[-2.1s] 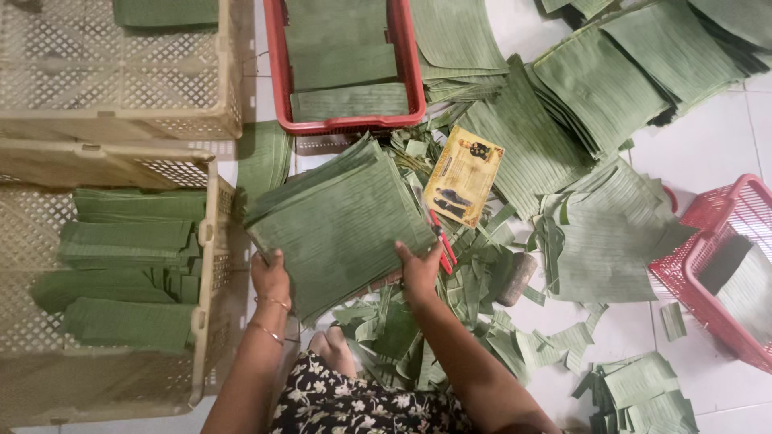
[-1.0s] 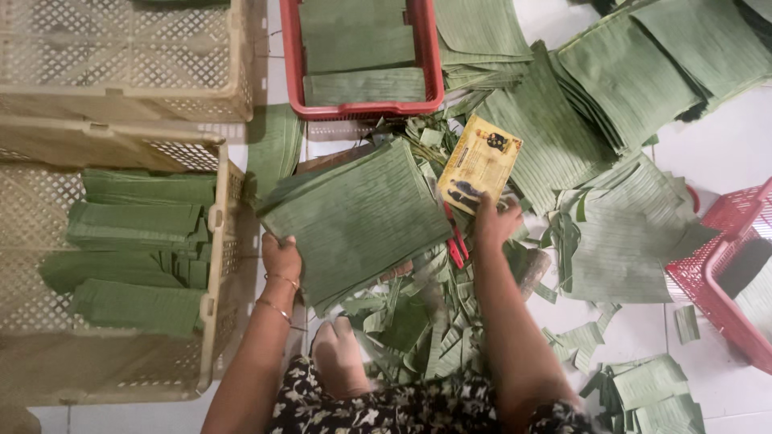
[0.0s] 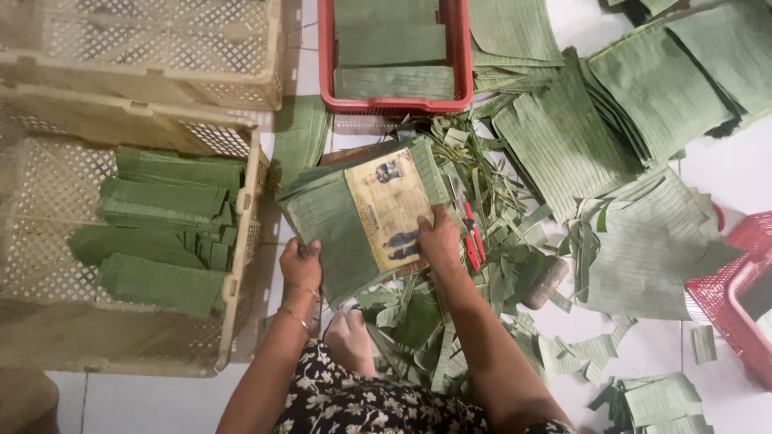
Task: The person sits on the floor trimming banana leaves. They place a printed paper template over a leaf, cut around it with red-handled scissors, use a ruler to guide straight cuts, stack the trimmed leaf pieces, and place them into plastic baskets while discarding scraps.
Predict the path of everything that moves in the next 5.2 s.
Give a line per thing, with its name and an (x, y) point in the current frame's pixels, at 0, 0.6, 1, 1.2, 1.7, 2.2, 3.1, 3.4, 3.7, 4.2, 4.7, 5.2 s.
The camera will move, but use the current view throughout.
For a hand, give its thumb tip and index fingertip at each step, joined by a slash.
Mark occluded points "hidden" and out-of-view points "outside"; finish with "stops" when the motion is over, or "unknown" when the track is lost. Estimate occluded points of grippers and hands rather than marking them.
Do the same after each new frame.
stack of banana leaf sheets: (340, 227) (374, 224) (375, 237) (376, 236) (380, 239) (382, 243) (359, 228) (361, 224) (340, 231) (325, 232) (318, 232) (309, 222)
yellow printed template card: (392, 209) (465, 192) (490, 200) (490, 200) (490, 200) (490, 200) (483, 195) (495, 195) (402, 214) (372, 222) (366, 221) (365, 217)
left hand: (318, 243)/(310, 244) (325, 253)/(312, 258) (325, 256)/(317, 258) (324, 256)/(317, 258) (323, 257)/(320, 256) (320, 260)/(318, 259) (299, 252)/(299, 251) (304, 251)/(302, 250) (305, 251)/(300, 250) (305, 253)/(301, 253) (305, 250)/(299, 250) (380, 251)/(378, 196)
right hand: (420, 217)/(433, 205) (448, 186)/(453, 164) (345, 197)/(318, 187) (351, 202)/(325, 185) (359, 209)/(338, 193) (361, 212)/(344, 199) (485, 222)/(517, 178) (515, 196)/(531, 187) (432, 224)/(443, 214) (396, 226)/(416, 219) (385, 225)/(404, 218) (397, 227)/(408, 222)

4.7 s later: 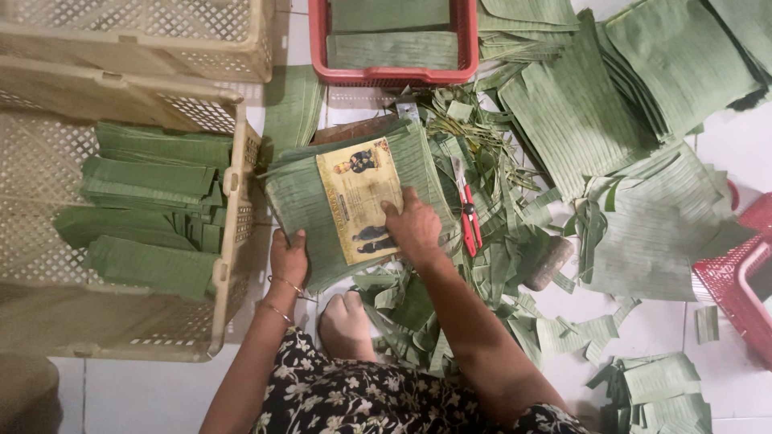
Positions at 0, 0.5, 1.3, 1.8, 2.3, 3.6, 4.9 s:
stack of banana leaf sheets: (316, 211) (306, 200) stops
red-handled cutter: (467, 211) (467, 211) (467, 237) (552, 225) (505, 176) (404, 172) (425, 230)
metal ruler: (408, 113) (408, 113) (485, 150) (529, 170) (532, 166) (528, 175) (528, 175)
left hand: (302, 230)/(297, 229) (379, 231)/(377, 174) (382, 227)/(373, 174) (385, 225)/(374, 171) (393, 234)/(375, 171) (385, 238)/(375, 169) (384, 234)/(373, 166)
right hand: (384, 204)/(404, 196) (396, 205)/(408, 201) (444, 250)/(464, 250) (532, 230)/(550, 234) (485, 182)/(506, 172) (390, 179)/(405, 176) (413, 234)/(424, 234)

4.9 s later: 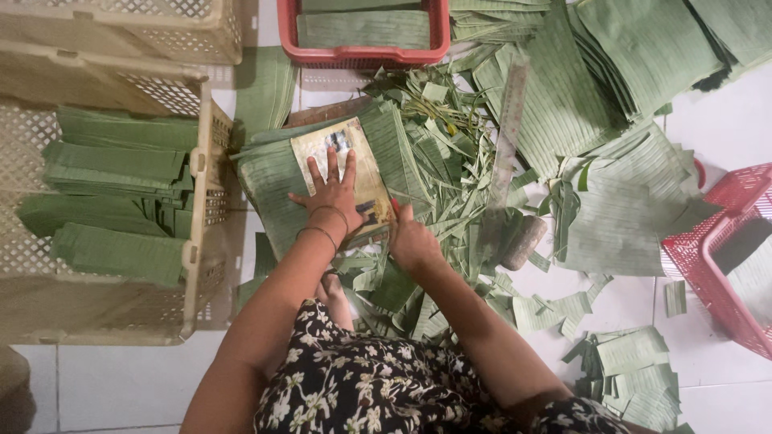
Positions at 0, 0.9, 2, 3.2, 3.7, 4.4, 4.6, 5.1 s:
red-handled cutter: (396, 207) (415, 238) (384, 173) (380, 156) (379, 162) (402, 196) (382, 153) (382, 164)
right hand: (394, 220)/(405, 219) (416, 252)/(421, 250) (382, 186)/(395, 178) (373, 166)/(390, 162) (378, 175)/(392, 169) (400, 212)/(413, 206) (381, 167)/(398, 159) (382, 192)/(388, 177)

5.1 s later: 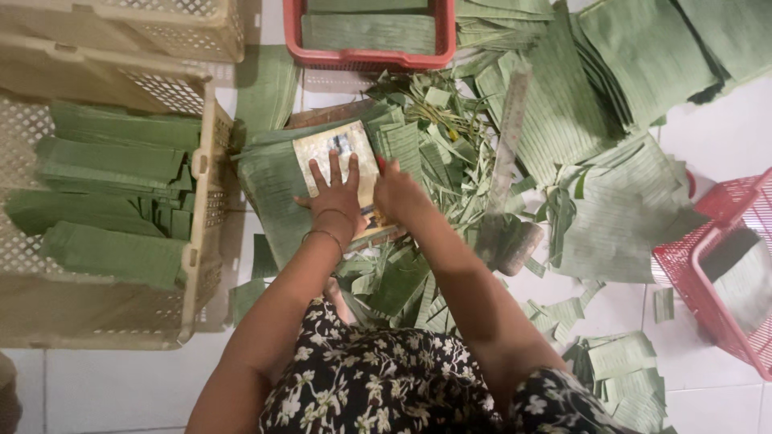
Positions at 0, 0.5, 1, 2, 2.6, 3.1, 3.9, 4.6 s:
stack of banana leaf sheets: (277, 190) (279, 190) (279, 192) (275, 188) (280, 193) (296, 198) (305, 209) (305, 209)
yellow printed template card: (341, 181) (343, 180) (342, 183) (336, 181) (341, 184) (351, 189) (359, 192) (359, 191)
red-handled cutter: (381, 166) (434, 304) (424, 301) stops
bundle of banana leaf offcut strips: (402, 154) (402, 154) (401, 168) (552, 168) (560, 236) stops
left hand: (363, 224)/(354, 157) (363, 218)/(354, 154) (364, 224)/(351, 156) (358, 223)/(344, 156) (362, 222)/(348, 158) (364, 208)/(361, 190) (373, 216)/(371, 201) (379, 224)/(370, 196)
right hand: (380, 193)/(386, 179) (426, 260)/(427, 250) (382, 162)/(420, 135) (532, 165)/(539, 144) (564, 213)/(582, 203) (292, 139)/(284, 133) (306, 176)/(298, 149) (307, 183)/(290, 155)

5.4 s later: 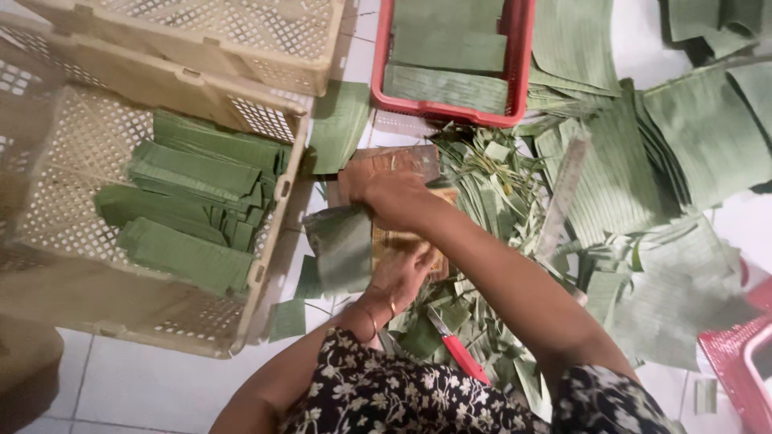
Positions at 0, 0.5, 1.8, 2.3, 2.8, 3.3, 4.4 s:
stack of banana leaf sheets: (353, 245) (433, 181) (358, 225) (350, 225) (339, 214) (330, 215) (330, 212)
yellow printed template card: (410, 237) (385, 208) (401, 219) (392, 220) (388, 215) stops
red-handled cutter: (458, 351) (458, 351) (458, 351) (458, 351) (458, 351) (470, 332) (430, 192)
left hand: (418, 271)/(431, 245) (325, 220)/(351, 217) (339, 247)/(331, 237) (335, 243)/(314, 223) (384, 238)/(401, 200) (386, 255)/(396, 199) (392, 266)/(392, 200)
right hand: (378, 211)/(355, 200) (444, 232)/(459, 217) (412, 220)/(441, 204) (406, 220)/(431, 204) (438, 268)/(453, 260) (466, 339)/(466, 321) (416, 199)/(428, 198)

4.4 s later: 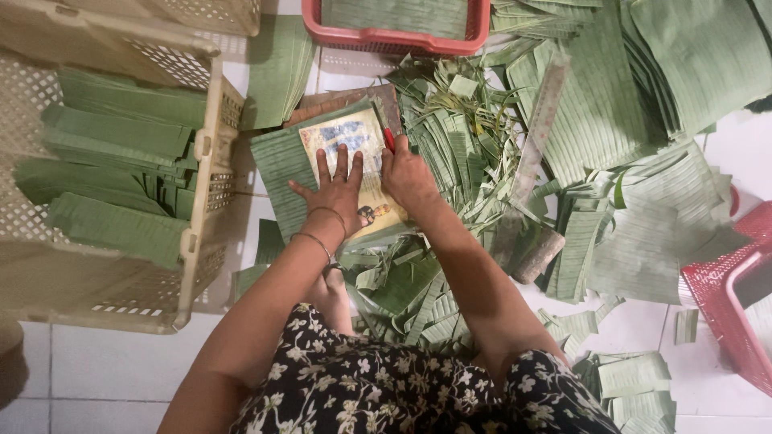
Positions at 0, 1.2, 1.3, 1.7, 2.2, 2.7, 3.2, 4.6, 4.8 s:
red-handled cutter: (390, 141) (429, 246) (413, 192) (391, 137) (408, 202) (417, 199) (388, 136) (436, 148) (431, 175)
left hand: (365, 224)/(359, 153) (362, 217)/(359, 152) (359, 217)/(360, 152) (360, 216)/(360, 156) (361, 218)/(359, 152) (361, 215)/(359, 152) (359, 217)/(358, 154) (362, 220)/(345, 167) (343, 206)/(334, 174)
right hand: (386, 151)/(399, 148) (423, 259)/(429, 240) (410, 213)/(415, 200) (387, 147)/(398, 143) (407, 212)/(418, 207) (417, 216)/(422, 209) (385, 147)/(397, 144) (408, 178)/(440, 156) (376, 202)/(406, 185)

